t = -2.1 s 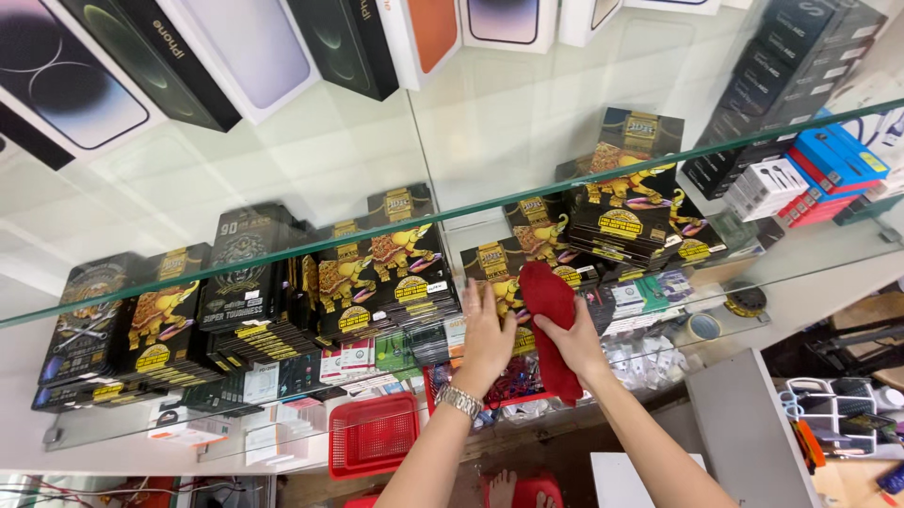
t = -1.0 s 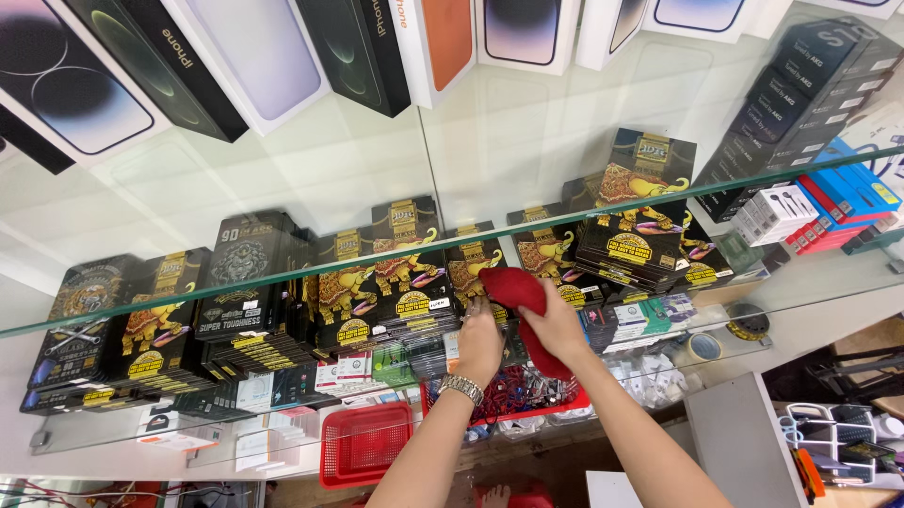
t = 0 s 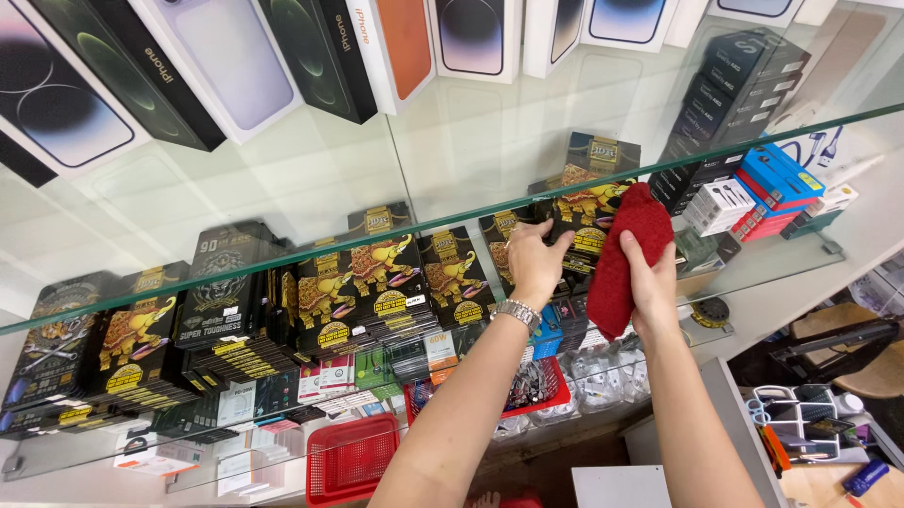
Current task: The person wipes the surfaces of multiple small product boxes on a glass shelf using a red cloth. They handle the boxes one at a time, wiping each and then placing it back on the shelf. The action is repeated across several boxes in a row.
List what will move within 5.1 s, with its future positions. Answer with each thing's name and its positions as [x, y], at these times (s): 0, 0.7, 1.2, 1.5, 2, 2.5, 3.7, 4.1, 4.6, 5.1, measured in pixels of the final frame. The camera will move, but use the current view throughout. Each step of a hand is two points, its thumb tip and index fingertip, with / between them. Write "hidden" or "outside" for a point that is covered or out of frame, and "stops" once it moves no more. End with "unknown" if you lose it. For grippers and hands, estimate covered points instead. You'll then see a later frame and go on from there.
red cloth: [629, 254] [494, 303] [473, 250] [471, 262] [509, 328] [513, 273] [524, 304] [550, 315] [641, 325] [627, 263]
black box with gold elephant: [593, 198] [484, 247] [467, 344] [451, 347] [424, 285] [472, 309] [460, 281] [456, 277] [450, 272] [450, 272]
black box with gold elephant: hidden [587, 198] [587, 198] [587, 198] [587, 198] [587, 198] [587, 198] [587, 198] [587, 198] [580, 216]
left hand: [572, 235]/[548, 221] [453, 264]/[477, 256] [468, 324]/[473, 319] [453, 331]/[461, 330] [414, 280]/[423, 278] [458, 288]/[467, 289] [453, 336]/[467, 345] [447, 322]/[456, 322] [543, 234]/[540, 239] [539, 249]/[529, 246]
right hand: [631, 236]/[647, 222] [502, 345]/[512, 289] [461, 256]/[475, 227] [464, 257]/[470, 247] [500, 323]/[509, 303] [500, 256]/[497, 256] [512, 297]/[532, 274] [541, 313]/[551, 290] [647, 322]/[635, 314] [636, 245]/[637, 233]

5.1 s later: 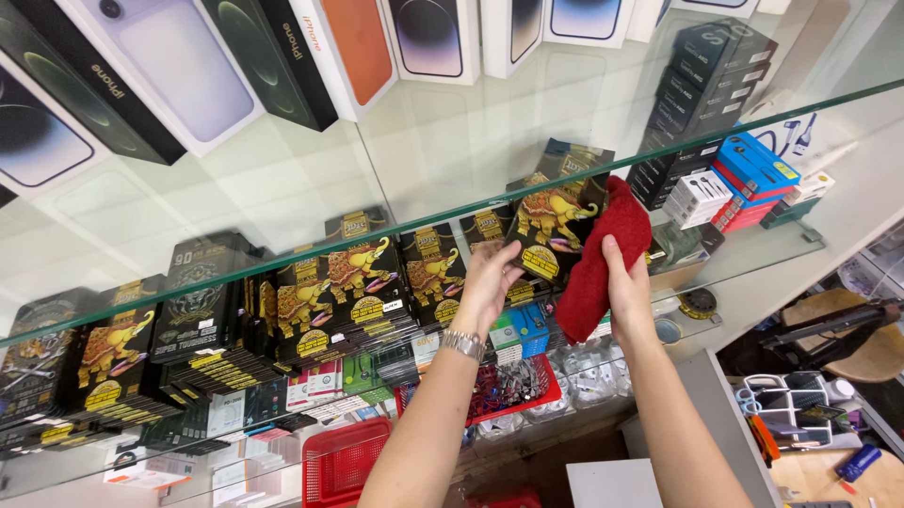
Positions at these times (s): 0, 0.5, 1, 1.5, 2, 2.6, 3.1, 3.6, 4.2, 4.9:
red cloth: [605, 257] [484, 290] [485, 250] [484, 294] [510, 281] [540, 281] [540, 281] [540, 281] [540, 281] [617, 313]
black box with gold elephant: [558, 212] [460, 262] [464, 332] [433, 296] [434, 303] [462, 284] [440, 275] [436, 267] [440, 259] [440, 259]
left hand: [517, 245]/[509, 242] [425, 266]/[448, 262] [469, 309]/[464, 317] [428, 286]/[436, 290] [405, 288]/[396, 278] [458, 308]/[431, 299] [439, 326]/[438, 324] [443, 312]/[446, 306] [452, 315]/[468, 312] [520, 222]/[517, 231]
right hand: [611, 238]/[614, 227] [469, 336]/[488, 276] [469, 232]/[484, 224] [475, 296]/[481, 282] [515, 310]/[513, 275] [500, 292]/[498, 271] [465, 290]/[479, 256] [468, 286]/[479, 263] [493, 293]/[494, 273] [642, 307]/[629, 292]

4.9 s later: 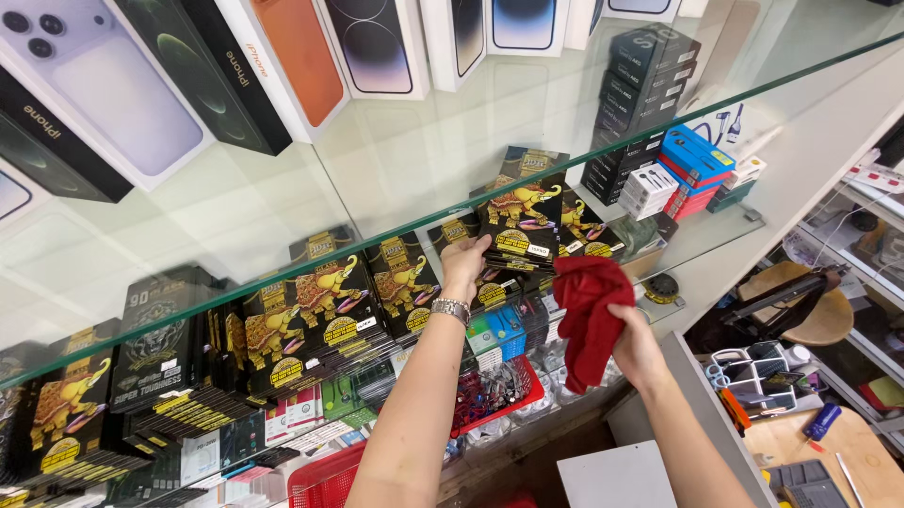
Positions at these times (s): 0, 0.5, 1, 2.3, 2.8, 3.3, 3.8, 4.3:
red cloth: [590, 313] [571, 275] [479, 274] [444, 279] [510, 298] [518, 298] [528, 305] [528, 305]
black box with gold elephant: [523, 206] [521, 241] [485, 339] [440, 314] [408, 317] [440, 323] [416, 282] [412, 275]
left hand: [488, 233]/[486, 241] [489, 264]/[510, 253] [434, 287]/[460, 278] [402, 297]/[415, 275] [347, 304]/[368, 288] [406, 293]/[410, 293] [470, 343]/[436, 303] [451, 341]/[422, 301]
right hand: [613, 305]/[600, 292] [557, 283]/[573, 263] [462, 296]/[482, 257] [437, 318]/[450, 272] [504, 327]/[510, 293] [496, 319]/[488, 303] [457, 279]/[458, 262] [442, 292]/[450, 265]

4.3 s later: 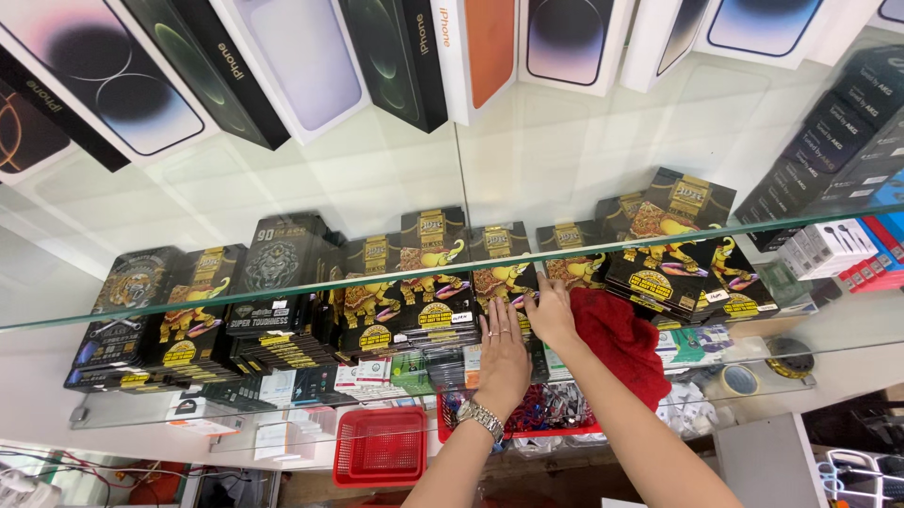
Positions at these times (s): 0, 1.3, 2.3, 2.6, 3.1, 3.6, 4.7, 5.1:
red cloth: [621, 341] [599, 339] [588, 296] [555, 271] [583, 290] [585, 270] [610, 319] [611, 348]
black box with gold elephant: [668, 240] [539, 293] [534, 365] [519, 335] [534, 333] [550, 316] [523, 295] [501, 286]
left hand: [525, 353]/[507, 304] [514, 273]/[537, 273] [536, 341]/[538, 333] [523, 341]/[517, 320] [536, 339]/[527, 313] [548, 327]/[542, 309] [502, 271]/[496, 266] [483, 279]/[455, 261]
right hand: [526, 297]/[541, 272] [608, 332]/[606, 317] [582, 256]/[601, 236] [559, 249]/[564, 239] [579, 246]/[586, 237] [610, 250]/[592, 241] [610, 328]/[636, 303] [603, 375]/[609, 346]

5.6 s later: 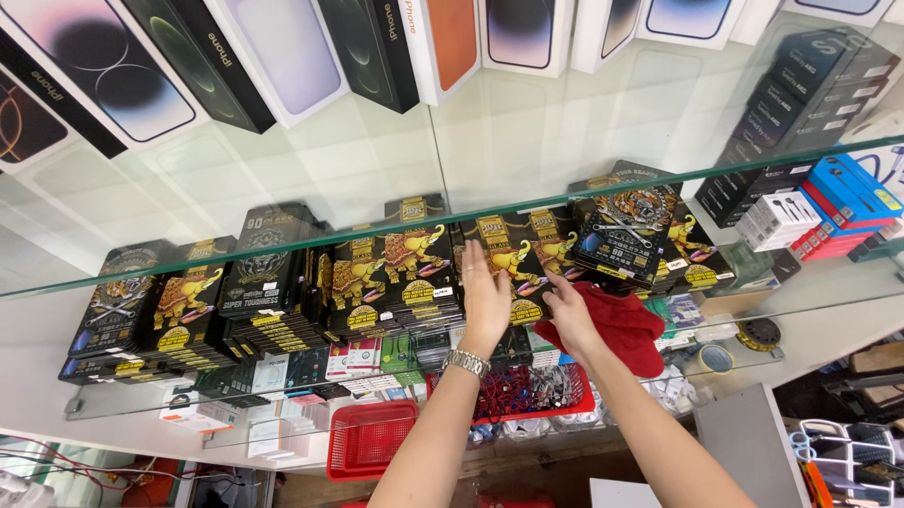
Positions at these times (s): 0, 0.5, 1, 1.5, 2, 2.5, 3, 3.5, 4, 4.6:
red cloth: [619, 327] [619, 327] [607, 332] [700, 313] [591, 304] [662, 256] [612, 301] [576, 293] [546, 280] [568, 328]
black box with gold elephant: [508, 268] [485, 242] [503, 255] stops
black box with tiger and swords: [629, 223] [629, 223] [629, 223] [632, 222] [598, 256] [585, 316] [565, 292] [552, 340] [539, 344] [517, 297]
left hand: [502, 271]/[473, 241] [510, 328]/[498, 276] [570, 256]/[555, 248] [589, 239]/[584, 236] [554, 244]/[578, 253] [598, 310]/[599, 295] [558, 275]/[555, 256] [536, 283]/[571, 286] [510, 267]/[548, 264] [472, 247]/[514, 253]
right hand: [544, 294]/[542, 273] [518, 283]/[527, 259] [589, 355]/[600, 317] [748, 299]/[744, 277] [579, 317]/[604, 268] [663, 223]/[676, 208] [612, 266]/[616, 250] [572, 253]/[593, 224] [541, 277]/[561, 242] [578, 330]/[577, 306]

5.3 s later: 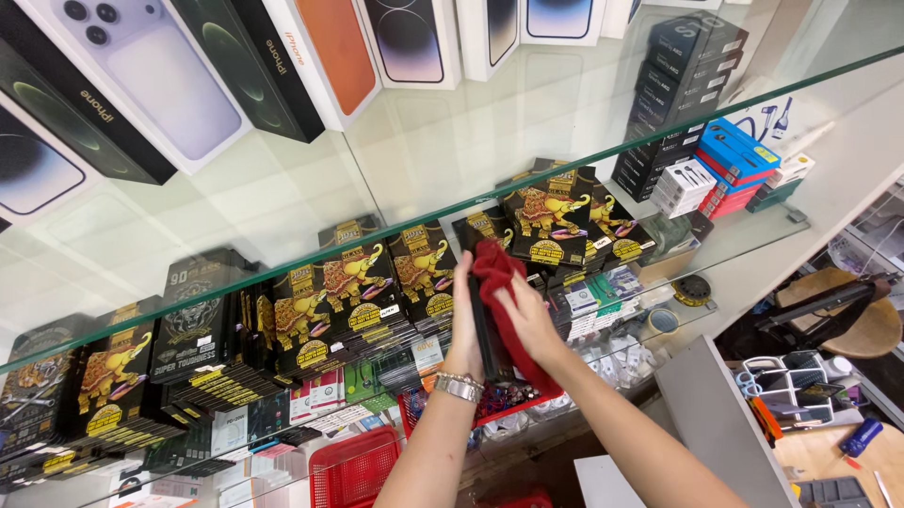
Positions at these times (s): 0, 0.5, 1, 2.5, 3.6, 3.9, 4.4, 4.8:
red cloth: [504, 303] [537, 358] [498, 323] [626, 283] [555, 275] [559, 258] [559, 291] [580, 309]
black box with tiger and swords: [487, 325] [447, 271] [415, 271] [425, 264] stops
black box with gold elephant: [549, 214] [549, 214] [549, 214] [555, 212] [532, 320] [523, 323] [524, 283] [498, 270]
left hand: [463, 262]/[505, 269] [470, 249]/[410, 256] [452, 325]/[435, 293] [518, 243]/[511, 239] [533, 283]/[533, 282] [539, 300]/[536, 291] [514, 266]/[518, 262] [463, 267]/[481, 259]
right hand: [499, 288]/[490, 267] [498, 315]/[490, 299] [456, 284]/[463, 265] [681, 227]/[649, 229] [539, 251]/[546, 211] [556, 230]/[556, 231] [559, 251]/[561, 244] [587, 275]/[589, 259]

